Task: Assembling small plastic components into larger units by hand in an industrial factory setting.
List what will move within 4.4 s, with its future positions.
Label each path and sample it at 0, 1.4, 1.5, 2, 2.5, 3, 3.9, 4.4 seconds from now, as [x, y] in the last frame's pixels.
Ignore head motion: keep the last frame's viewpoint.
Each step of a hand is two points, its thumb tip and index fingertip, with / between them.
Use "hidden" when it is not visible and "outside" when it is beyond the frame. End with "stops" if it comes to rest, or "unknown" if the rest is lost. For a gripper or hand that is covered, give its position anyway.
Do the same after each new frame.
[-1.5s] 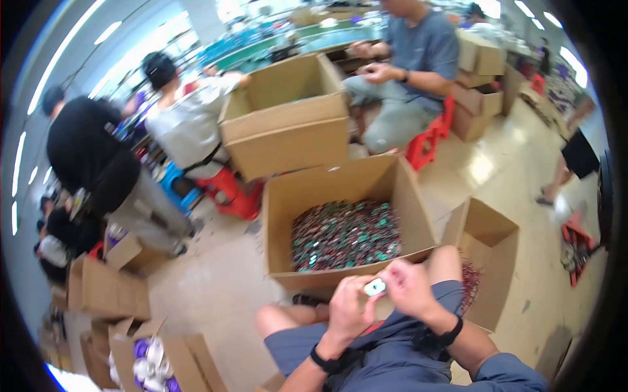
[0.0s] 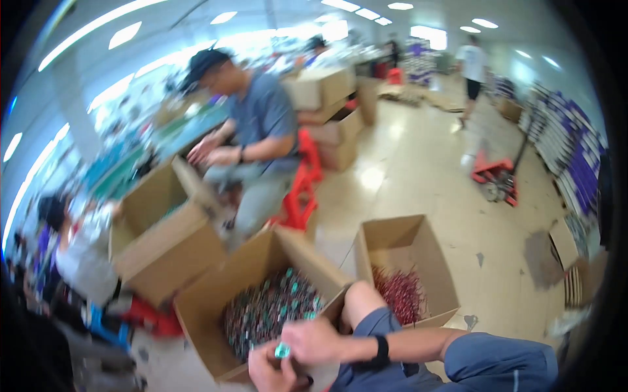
green ring-shaped circuit board: [283, 351] [285, 358] [288, 360] [287, 362] [292, 358] [293, 357] [307, 335] [300, 358]
left hand: [289, 352]/[279, 345] [293, 363]/[276, 363] [294, 365]/[277, 366] [293, 361]/[278, 365] [294, 358]/[283, 359] [296, 356]/[283, 362] [242, 366]/[242, 359] [311, 361]/[293, 353]
right hand: [288, 338]/[294, 337] [283, 353]/[289, 351] [283, 354]/[288, 353] [282, 350]/[290, 348] [286, 347]/[295, 345] [288, 347]/[298, 346] [306, 323]/[312, 328] [301, 344]/[307, 350]

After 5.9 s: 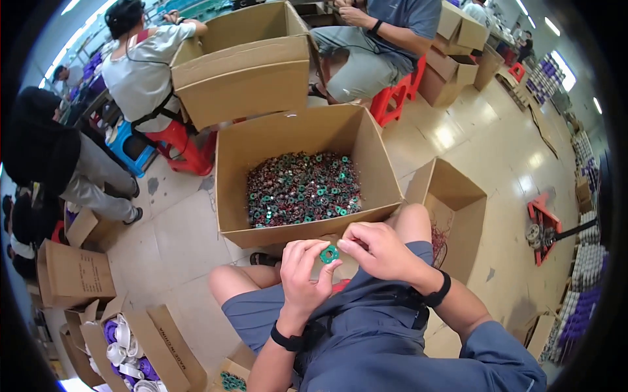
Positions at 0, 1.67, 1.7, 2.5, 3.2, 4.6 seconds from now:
green ring-shaped circuit board: [330, 255] [272, 276] [261, 282] outside hidden hidden
left hand: [338, 261]/[328, 248] [285, 278]/[268, 265] [275, 285]/[260, 273] outside outside [248, 381]/[235, 377]
right hand: [341, 248]/[350, 249] [418, 187]/[418, 189] [425, 192]/[425, 193] [441, 211]/[442, 215] [451, 180]/[451, 177] [281, 115]/[277, 107]

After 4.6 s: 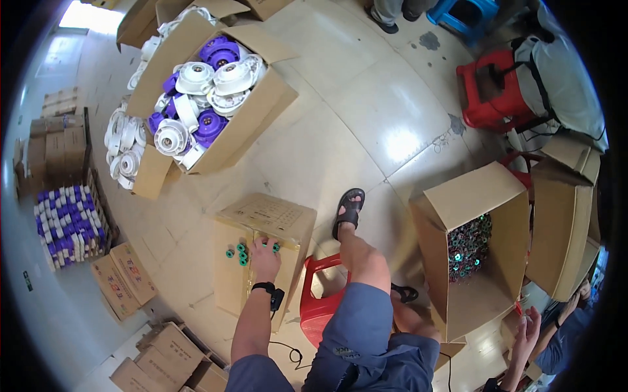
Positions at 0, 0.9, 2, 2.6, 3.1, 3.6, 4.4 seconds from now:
handful of green circuit boards: [269, 244] [273, 243] [541, 200] [597, 248] [549, 231] hidden hidden
handful of green circuit boards: hidden hidden hidden hidden hidden [293, 304] [271, 258]
left hand: [276, 254]/[275, 241] [277, 252]/[282, 244] [496, 196]/[496, 168] [589, 241]/[592, 242] [541, 232]/[538, 234] [576, 271]/[575, 264] [338, 228]/[336, 228]
right hand: [525, 320]/[533, 307] [517, 316]/[525, 301] [473, 365]/[478, 353] [510, 324]/[503, 323] [513, 275]/[496, 283] [340, 223]/[324, 220] [283, 249]/[264, 247]

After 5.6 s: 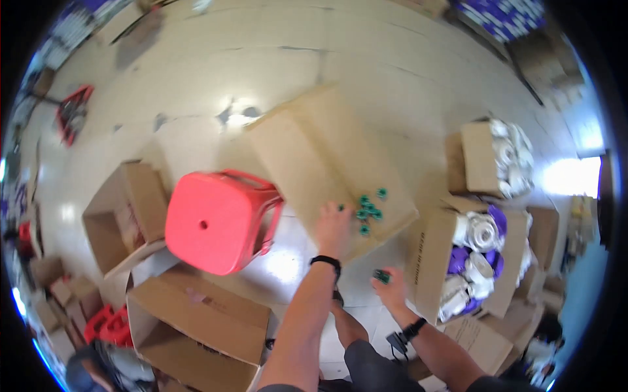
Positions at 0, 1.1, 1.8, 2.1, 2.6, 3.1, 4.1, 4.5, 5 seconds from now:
handful of green circuit boards: [382, 276] [205, 351] outside [182, 385] hidden hidden hidden hidden hidden
handful of green circuit boards: [339, 209] outside outside outside hidden hidden hidden hidden hidden
handful of green circuit boards: [365, 214] [365, 214] [365, 214] [365, 214] [365, 214] [365, 214] [368, 211] [376, 222] [218, 383]
left hand: [345, 219]/[348, 208] outside outside outside outside outside [316, 340]/[321, 333] [317, 340]/[319, 333] [261, 382]/[260, 377]
right hand: [376, 282]/[384, 274] [208, 390]/[199, 379] outside [184, 391]/[178, 390] outside [226, 351]/[229, 343] [361, 226]/[363, 209] [376, 229]/[377, 214] [244, 371]/[229, 361]

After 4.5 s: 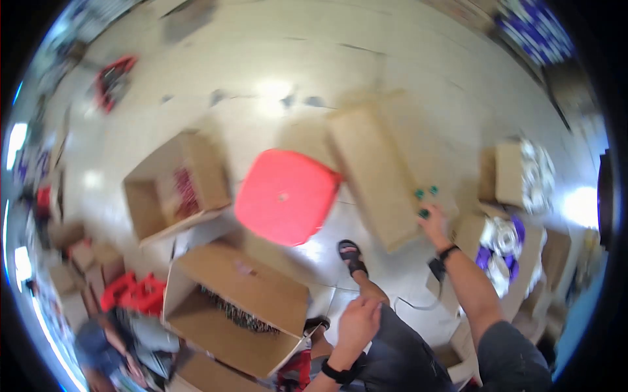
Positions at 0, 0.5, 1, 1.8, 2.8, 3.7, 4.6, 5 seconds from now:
handful of green circuit boards: [424, 213] [284, 351] outside outside hidden hidden hidden hidden
pair of green circuit boards: [427, 192] [427, 192] [427, 192] [427, 192] [427, 192] [410, 197] outside hidden
left hand: [378, 306]/[379, 300] [316, 350]/[316, 345] [264, 389]/[263, 384] outside/[270, 391] [354, 335]/[352, 330] [367, 315]/[368, 314] [281, 378]/[280, 373] [279, 385]/[279, 380]
right hand: [420, 220]/[422, 207] [308, 337]/[296, 327] outside [209, 380]/[203, 375] [429, 213]/[435, 201] [411, 202]/[404, 190] outside [209, 378]/[211, 375]

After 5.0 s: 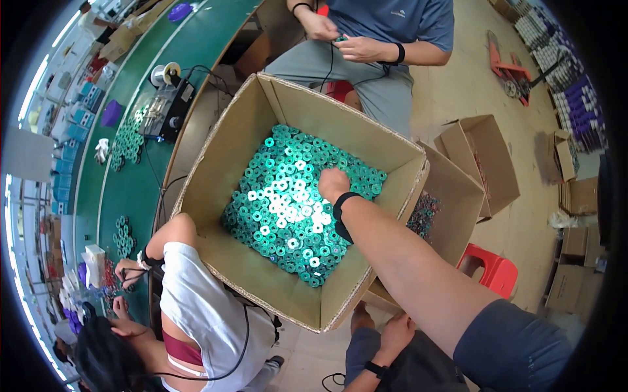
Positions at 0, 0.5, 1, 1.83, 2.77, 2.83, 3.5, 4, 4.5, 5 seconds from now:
large cardboard box of wired circuit boards: [432, 216] [432, 216] [397, 218] [416, 219] [429, 217] stops
red plastic stool: [489, 271] [489, 271] [489, 271] [489, 271] [489, 271] [521, 274] [486, 310] [433, 339] [409, 332] [391, 325]
left hand: [413, 321]/[411, 316] [405, 319]/[400, 318] [364, 290]/[360, 286] [357, 283]/[349, 279] [370, 288]/[362, 283] [366, 294]/[356, 290] [387, 302]/[379, 296] [377, 303]/[368, 296] [366, 327]/[363, 319] [320, 365]/[319, 361]
right hand: [327, 178]/[326, 180] [397, 204]/[402, 191] [422, 295]/[427, 293] [438, 291]/[444, 286] [483, 278]/[499, 278] [484, 285]/[501, 283] [443, 328]/[469, 318] [402, 354]/[425, 359] [409, 370]/[410, 369] [421, 387]/[417, 386]

